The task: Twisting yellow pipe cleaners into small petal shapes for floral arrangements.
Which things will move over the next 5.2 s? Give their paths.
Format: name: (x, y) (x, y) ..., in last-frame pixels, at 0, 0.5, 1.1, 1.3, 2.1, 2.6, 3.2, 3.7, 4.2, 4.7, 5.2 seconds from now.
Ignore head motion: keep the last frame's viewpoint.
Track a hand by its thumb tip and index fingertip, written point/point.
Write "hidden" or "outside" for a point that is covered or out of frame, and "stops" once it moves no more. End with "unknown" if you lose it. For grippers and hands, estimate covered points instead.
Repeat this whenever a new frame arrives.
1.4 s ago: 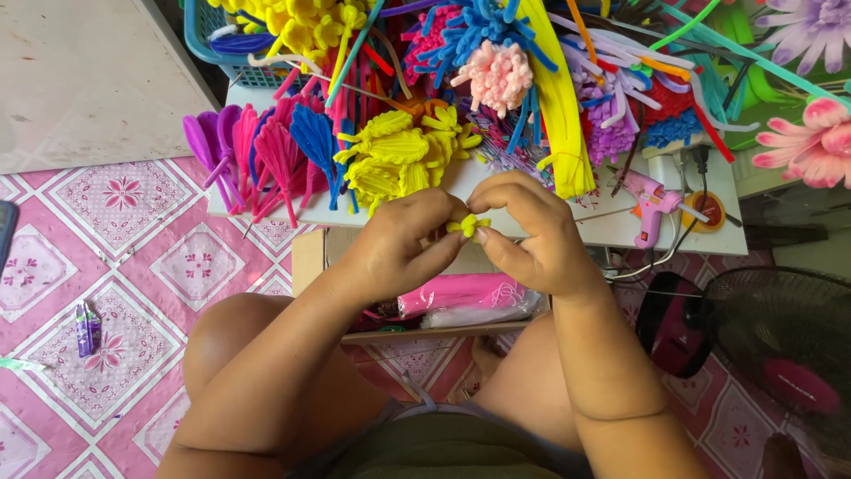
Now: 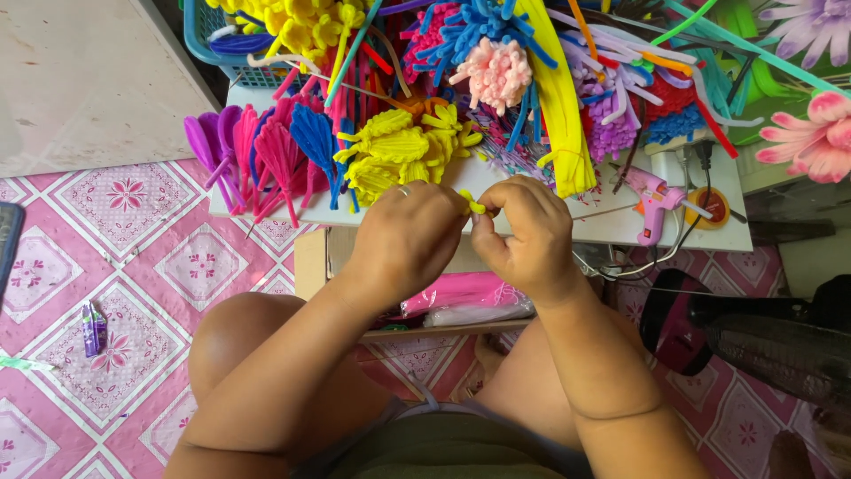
small yellow pipe cleaner flower: (472, 204) (469, 218) (472, 213) (477, 209) (474, 216) (470, 214) (463, 212) (465, 198) (457, 203) (454, 200) (459, 215)
left hand: (460, 212)/(460, 214) (465, 232)/(463, 231) (464, 213)/(472, 234) (470, 216)/(468, 218) (472, 236)/(468, 230) (463, 220)/(464, 207) (456, 222)/(458, 215) (456, 209)/(458, 203) (455, 217)/(455, 208) (449, 207)/(448, 200) (451, 227)/(452, 217)
right hand: (483, 206)/(483, 210) (483, 216)/(479, 222) (484, 215)/(481, 217) (488, 209)/(488, 213) (488, 216)/(486, 220) (493, 213)/(484, 219) (473, 217)/(482, 231) (480, 207)/(486, 228) (470, 204)/(479, 217) (470, 197)/(479, 213) (472, 207)/(476, 223)

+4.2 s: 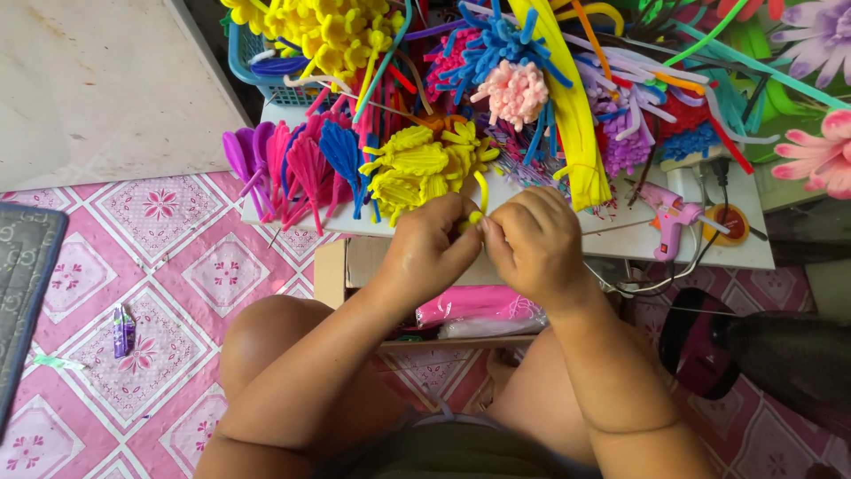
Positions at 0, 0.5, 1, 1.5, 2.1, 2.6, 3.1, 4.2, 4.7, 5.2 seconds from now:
small yellow pipe cleaner flower: (476, 214) (473, 211) (477, 226) (471, 207) (472, 232) (474, 217) (471, 224) (475, 236) (497, 268) (490, 296)
left hand: (473, 228)/(474, 220) (468, 218)/(468, 212) (470, 237)/(471, 227) (464, 219)/(469, 200) (466, 240)/(469, 236) (463, 221)/(465, 213) (461, 230)/(466, 226) (473, 238)/(473, 229) (499, 267)/(509, 255) (489, 292)/(496, 288)
right hand: (489, 214)/(497, 227) (489, 209)/(497, 224) (491, 218)/(494, 233) (484, 213)/(486, 237) (485, 223)/(497, 241) (494, 212)/(490, 227) (487, 217)/(501, 239) (489, 224)/(487, 235) (514, 258)/(511, 260) (560, 286)/(541, 283)

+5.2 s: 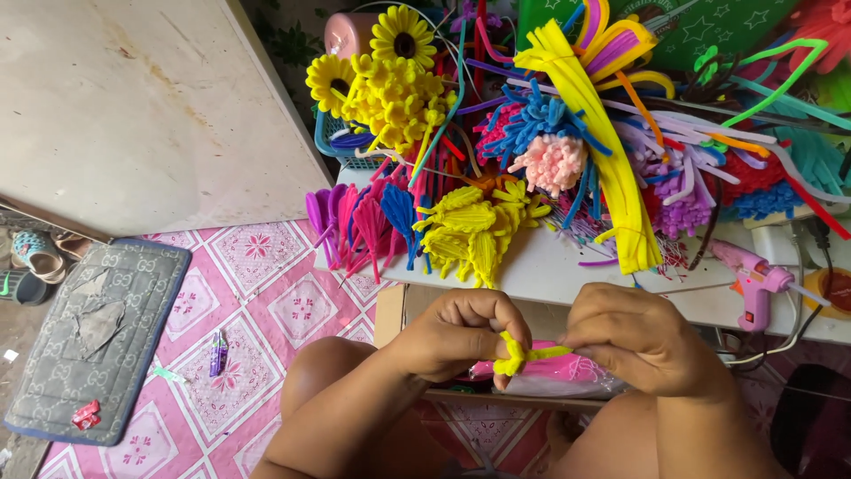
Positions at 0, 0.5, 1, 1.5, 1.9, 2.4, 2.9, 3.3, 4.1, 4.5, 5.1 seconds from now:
small yellow pipe cleaner flower: (513, 355) (475, 308) (340, 21) hidden hidden hidden hidden hidden hidden hidden hidden
single yellow pipe cleaner: hidden hidden hidden hidden hidden hidden hidden hidden (560, 299) (575, 435) (560, 302)
bundle of yellow pipe cleaners: (601, 137) (601, 137) (601, 137) (601, 137) (600, 140) (607, 135) (601, 149) (617, 156) (617, 158) (641, 158) (661, 170)
thin rubber band: hidden hidden hidden hidden hidden hidden (607, 312) (583, 264) hidden hidden hidden
left hand: (513, 351)/(521, 347) (462, 307)/(477, 301) (339, 18)/(335, 30) (438, 42)/(432, 45) (621, 279)/(629, 246) (620, 264)/(618, 246) (623, 393)/(621, 378) (600, 279)/(588, 251) (518, 403)/(510, 413) outside (545, 300)/(544, 303)
right hand: (583, 351)/(565, 346) (674, 272)/(665, 281) (764, 270)/(756, 268) (666, 209)/(662, 207) (617, 213)/(614, 216) (601, 212)/(614, 202) (598, 203)/(616, 170) (619, 215)/(623, 180) (612, 213)/(625, 176) (655, 223)/(661, 188) (578, 307)/(568, 295)

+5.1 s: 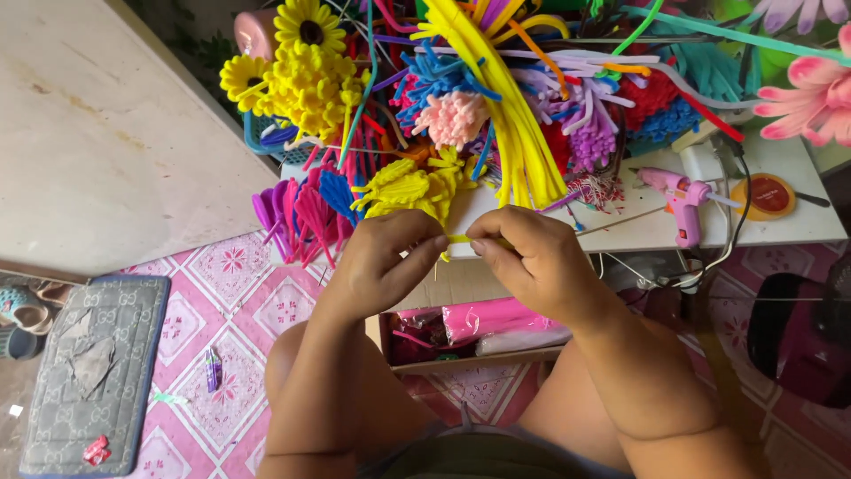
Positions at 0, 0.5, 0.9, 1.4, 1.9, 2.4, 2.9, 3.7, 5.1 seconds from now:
left hand: (441, 240)/(444, 243) (443, 230)/(448, 229) (450, 258)/(452, 256) (457, 249)/(452, 247) (443, 243)/(442, 245) (439, 232)/(434, 249) (451, 244)/(446, 257) (463, 257)/(459, 261) (448, 245)/(446, 245)
right hand: (478, 242)/(467, 233) (478, 230)/(470, 228) (469, 227)/(465, 229) (464, 216)/(469, 213) (461, 225)/(450, 214) (458, 230)/(452, 226) (464, 232)/(464, 237) (472, 241)/(481, 254) (454, 243)/(456, 248)

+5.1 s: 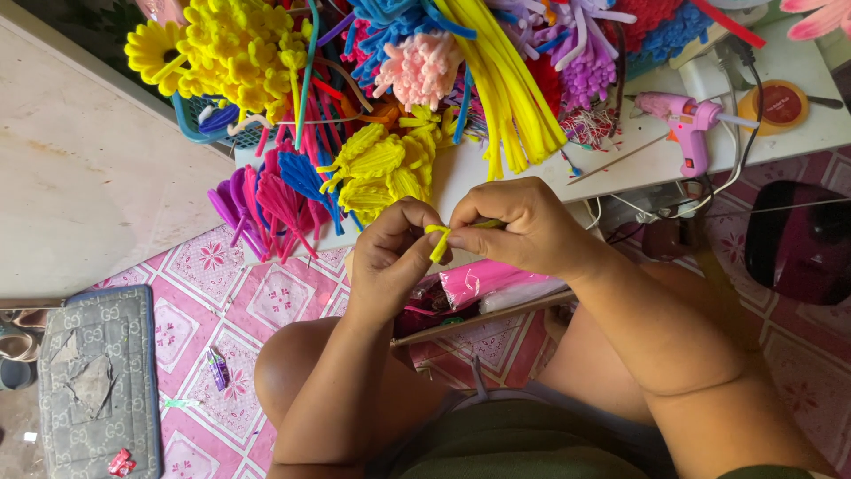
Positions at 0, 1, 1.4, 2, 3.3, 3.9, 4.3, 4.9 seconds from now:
single yellow pipe cleaner: (440, 239) (441, 248) (436, 237) (442, 230) (459, 243) (429, 223) (432, 228) (438, 234)
left hand: (439, 235)/(437, 234) (438, 248)/(434, 255) (431, 234)/(427, 242) (430, 232)/(438, 248) (454, 240)/(452, 245) (427, 226)/(422, 229) (428, 240)/(420, 243) (438, 239)/(429, 243)
right hand: (447, 234)/(449, 239) (450, 226)/(448, 233) (446, 218)/(447, 222) (459, 228)/(446, 216) (467, 233)/(475, 245) (446, 209)/(438, 220) (453, 212)/(456, 220) (450, 218)/(448, 218)

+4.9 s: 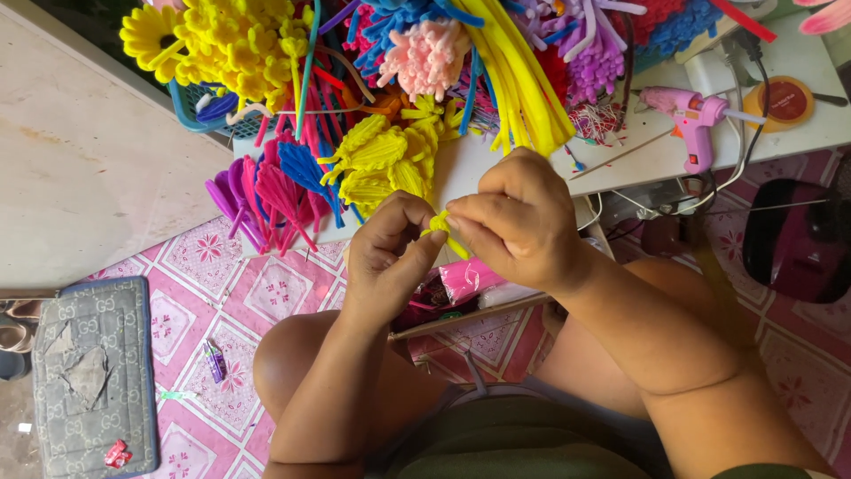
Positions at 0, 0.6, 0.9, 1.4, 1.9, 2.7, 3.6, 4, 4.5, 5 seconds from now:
single yellow pipe cleaner: (443, 228) (447, 222) (444, 234) (446, 234) (460, 240) (439, 222) (447, 231) (454, 229) (442, 227) (461, 237)
left hand: (442, 232)/(434, 236) (437, 227)/(444, 233) (443, 240)/(451, 247) (439, 238)/(451, 244) (456, 240)/(455, 251) (437, 221)/(433, 225) (447, 238)/(441, 240) (451, 233)/(448, 234) (436, 231)/(449, 238) (456, 242)/(458, 236)
right hand: (456, 211)/(454, 211) (466, 217)/(455, 210) (462, 230)/(453, 234) (473, 232)/(454, 225) (468, 230)/(476, 242) (457, 224)/(442, 214) (461, 211)/(464, 218) (465, 220)/(460, 220) (459, 223)/(448, 222) (474, 229)/(471, 237)

